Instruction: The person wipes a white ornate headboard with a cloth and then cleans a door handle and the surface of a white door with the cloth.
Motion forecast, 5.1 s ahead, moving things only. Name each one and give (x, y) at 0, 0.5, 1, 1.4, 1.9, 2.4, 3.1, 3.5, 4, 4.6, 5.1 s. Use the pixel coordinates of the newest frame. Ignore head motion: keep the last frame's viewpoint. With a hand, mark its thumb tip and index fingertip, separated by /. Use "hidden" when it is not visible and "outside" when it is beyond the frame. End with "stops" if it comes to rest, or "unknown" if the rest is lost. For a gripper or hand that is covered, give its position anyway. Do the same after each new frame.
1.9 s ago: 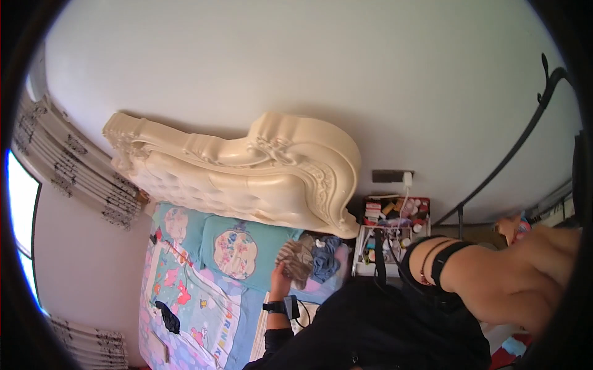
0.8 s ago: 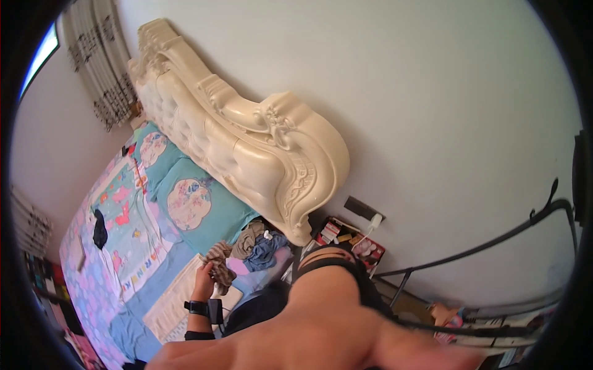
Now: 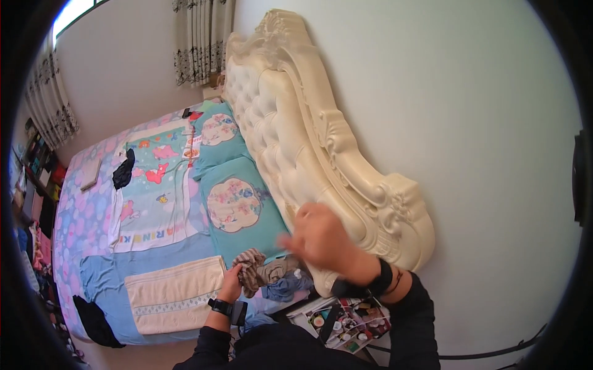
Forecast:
brown striped cloth: (249, 269) (259, 209) (255, 126) (261, 84) (275, 86) (300, 140) (275, 70) (274, 71) (293, 102) (322, 185) (288, 90)
left hand: (239, 265)/(247, 263) (251, 205)/(259, 202) (264, 124)/(266, 124) (274, 76)/(276, 81) (294, 84)/(294, 88) (307, 156)/(309, 155) (268, 65)/(275, 65) (284, 67)/(288, 73) (310, 105)/(310, 110) (330, 202)/(333, 203) (300, 90)/(304, 89)
right hand: (281, 243)/(306, 244) (330, 131)/(344, 117) (329, 121)/(348, 106) (331, 123)/(349, 109) (331, 122)/(348, 107) (331, 122)/(347, 108) (329, 121)/(345, 109) (329, 122)/(344, 109) (331, 121)/(347, 108) (331, 119)/(347, 107) (327, 118)/(343, 107)

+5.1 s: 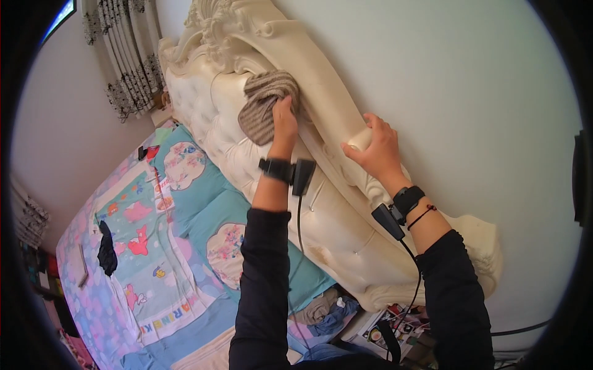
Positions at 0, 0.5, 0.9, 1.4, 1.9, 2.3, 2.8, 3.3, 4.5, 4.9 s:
brown striped cloth: (266, 104) (279, 109) (280, 109) (288, 131) (294, 143) (293, 136) (298, 135) (296, 118) (314, 170) (318, 171)
left hand: (285, 100)/(290, 95) (304, 106)/(308, 108) (311, 110)/(310, 112) (321, 136)/(322, 132) (319, 142)/(318, 132) (321, 138)/(320, 128) (289, 133)/(293, 130) (319, 121)/(323, 121) (343, 176)/(339, 170) (338, 174)/(336, 169)

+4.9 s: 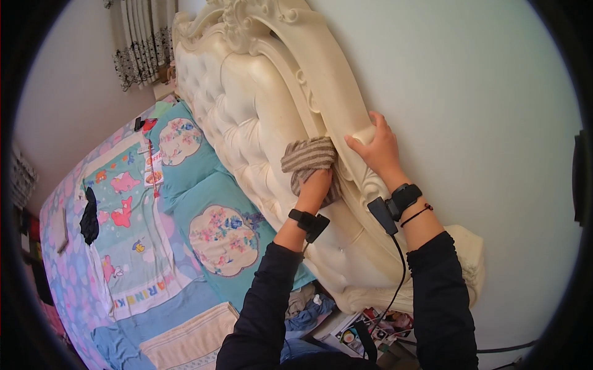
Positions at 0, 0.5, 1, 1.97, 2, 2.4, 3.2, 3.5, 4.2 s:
brown striped cloth: (310, 162) (314, 159) (307, 159) (324, 173) (323, 174) (325, 186) (321, 177) (332, 195) (314, 169)
left hand: (331, 168)/(329, 163) (332, 165)/(333, 153) (335, 171)/(331, 159) (349, 183)/(346, 173) (349, 184)/(346, 174) (348, 190)/(344, 175) (343, 193)/(340, 188) (345, 209)/(346, 192) (340, 182)/(341, 164)

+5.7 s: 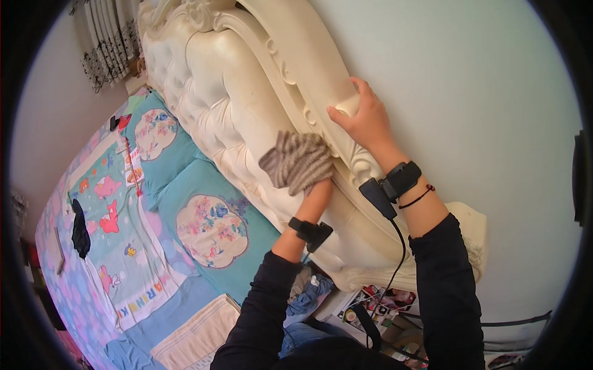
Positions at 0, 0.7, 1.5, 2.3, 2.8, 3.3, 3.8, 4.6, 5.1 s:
brown striped cloth: (297, 161) (359, 231) (327, 191) (330, 204) (331, 192) (336, 195) (332, 192) (341, 204) (344, 202)
left hand: (325, 166)/(322, 151) (374, 250)/(378, 234) (353, 202)/(348, 184) (348, 189)/(342, 186) (353, 206)/(351, 190) (358, 205)/(357, 190) (358, 202)/(356, 190) (364, 218)/(364, 201) (360, 210)/(358, 196)
right hand: (332, 109)/(355, 81) (352, 98)/(374, 76) (383, 258)/(390, 246) (366, 265)/(371, 252) (373, 265)/(380, 254) (375, 267)/(381, 255) (375, 269)/(382, 257) (377, 272)/(382, 260) (378, 260)/(375, 250)

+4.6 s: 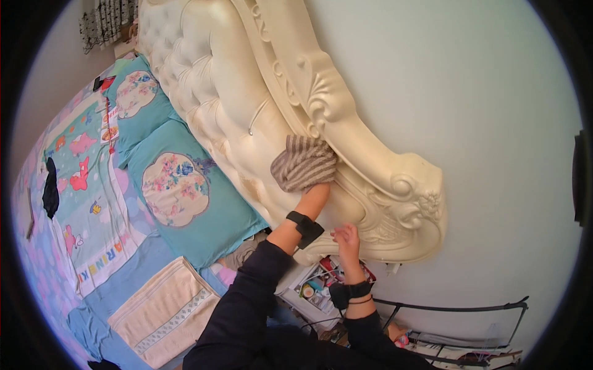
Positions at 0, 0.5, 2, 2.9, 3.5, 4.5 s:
brown striped cloth: (304, 164) (308, 163) (326, 183) (320, 181) (300, 241) (238, 65)
left hand: (326, 179)/(326, 163) (322, 173)/(321, 158) (344, 202)/(352, 187) (335, 204)/(341, 192) (307, 257)/(314, 250) (256, 93)/(255, 72)
right hand: (336, 235)/(342, 224) (337, 218)/(334, 210) (364, 255)/(365, 246) (354, 261)/(355, 253) (319, 260)/(310, 245) (327, 266)/(323, 256)

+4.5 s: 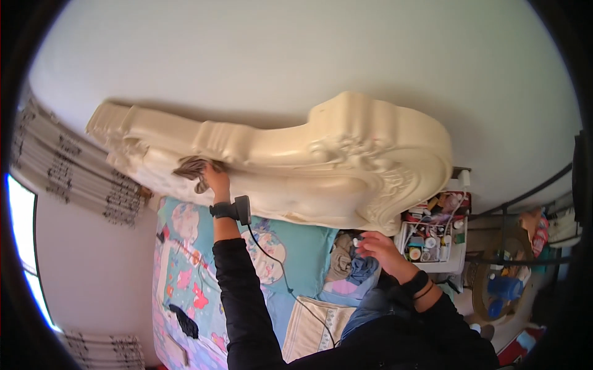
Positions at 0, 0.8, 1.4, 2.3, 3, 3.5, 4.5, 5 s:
brown striped cloth: (196, 170) (369, 217) (410, 311) outside hidden hidden hidden hidden
left hand: (222, 170)/(210, 160) (374, 231)/(379, 223) (406, 315)/(413, 307) outside unknown
right hand: (368, 244)/(363, 237) (444, 292)/(441, 286) outside outside unknown

